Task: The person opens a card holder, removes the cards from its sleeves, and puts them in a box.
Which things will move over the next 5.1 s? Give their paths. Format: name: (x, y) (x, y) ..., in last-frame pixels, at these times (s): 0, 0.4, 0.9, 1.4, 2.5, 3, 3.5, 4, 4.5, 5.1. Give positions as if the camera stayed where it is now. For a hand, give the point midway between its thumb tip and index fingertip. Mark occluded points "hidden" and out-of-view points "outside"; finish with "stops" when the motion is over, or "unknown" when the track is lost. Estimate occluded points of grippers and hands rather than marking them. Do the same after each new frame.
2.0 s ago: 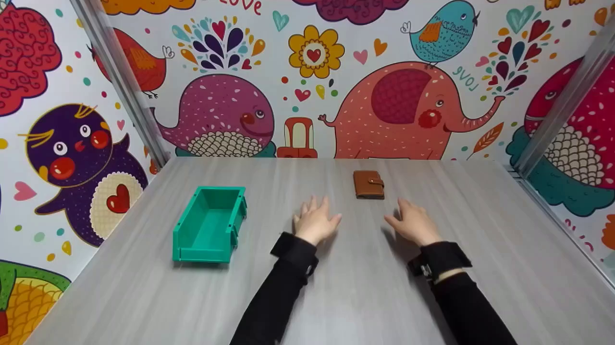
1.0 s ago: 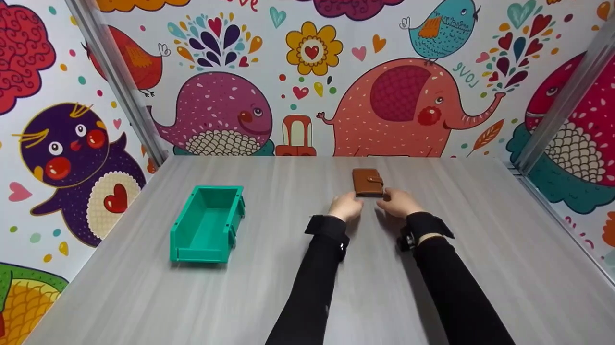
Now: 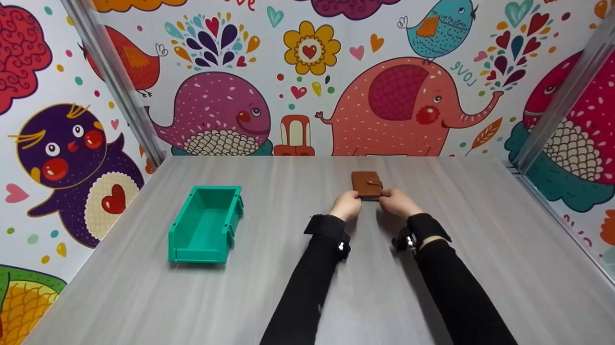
brown leather card holder: (367, 184) (363, 194) (354, 216) (350, 229) (350, 238) stops
left hand: (359, 199) (356, 211) (345, 242) (338, 257) (336, 268) (332, 261) (336, 248) stops

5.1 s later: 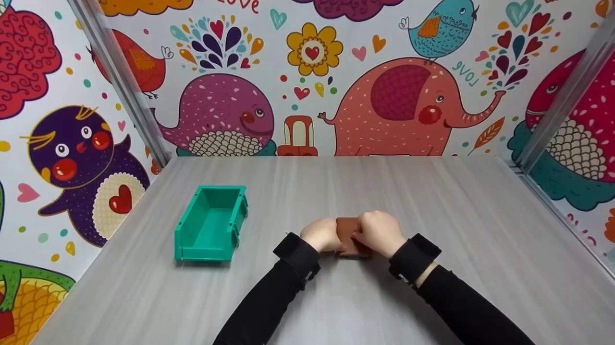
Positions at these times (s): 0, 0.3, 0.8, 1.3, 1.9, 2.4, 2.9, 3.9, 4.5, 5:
right hand: (358, 238) (362, 236) (362, 236) (363, 235) (360, 235) (362, 234) (374, 232) (385, 233) (390, 240) (390, 242)

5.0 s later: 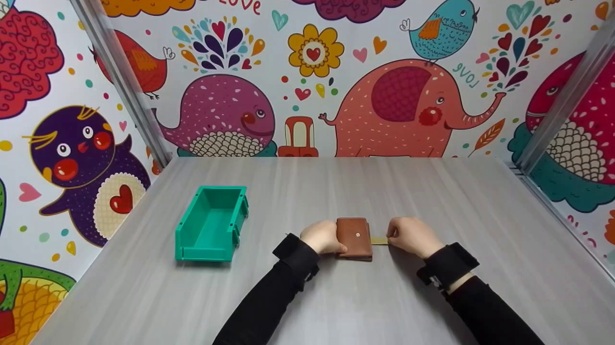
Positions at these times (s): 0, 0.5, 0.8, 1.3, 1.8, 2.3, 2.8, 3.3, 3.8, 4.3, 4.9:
left hand: (341, 249) (341, 248) (340, 249) (348, 246) (364, 250) (366, 252) (369, 256) (369, 256) (365, 252) (357, 247) (344, 242)

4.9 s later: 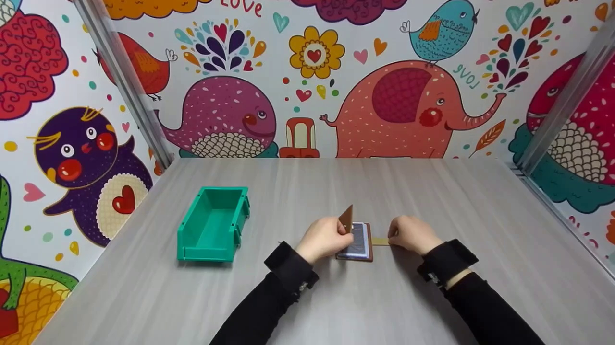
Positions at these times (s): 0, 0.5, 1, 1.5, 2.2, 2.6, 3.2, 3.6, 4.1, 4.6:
brown leather card holder: (353, 240) (350, 240) (347, 239) (343, 238) stops
left hand: (345, 242) (330, 240) (319, 241) (308, 246) (303, 250) (300, 251) (301, 257) (301, 258) (299, 256) (298, 254)

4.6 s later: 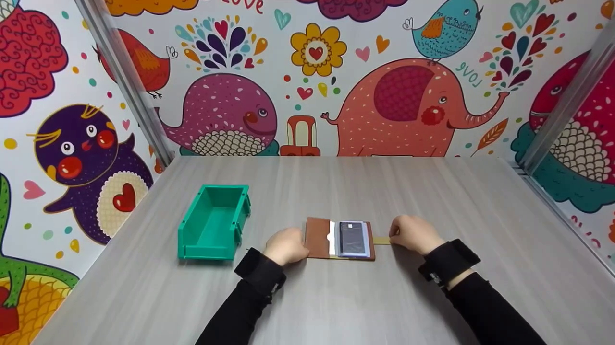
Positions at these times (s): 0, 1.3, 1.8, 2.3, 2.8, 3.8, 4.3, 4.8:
left hand: (299, 253) (300, 254) (299, 254) (299, 253) (300, 253) (320, 239) (330, 239) (331, 241)
right hand: (392, 242) (366, 233) (364, 237) stops

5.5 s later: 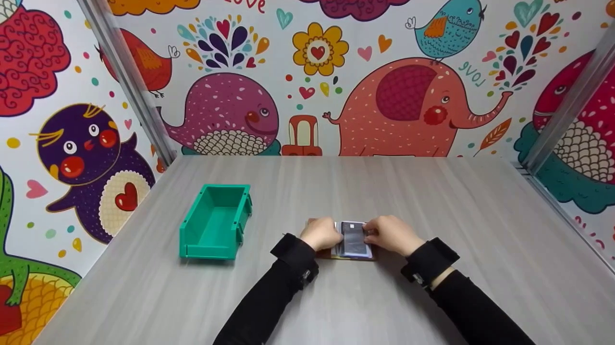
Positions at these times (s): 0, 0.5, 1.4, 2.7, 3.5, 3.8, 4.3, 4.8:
black chip card: (354, 239) (354, 238) (353, 238) (349, 238) (342, 237) (340, 237) (337, 235) (333, 233)
left hand: (335, 242) (339, 245) (340, 244) (337, 243) (328, 244) (326, 244) (322, 242) (320, 241)

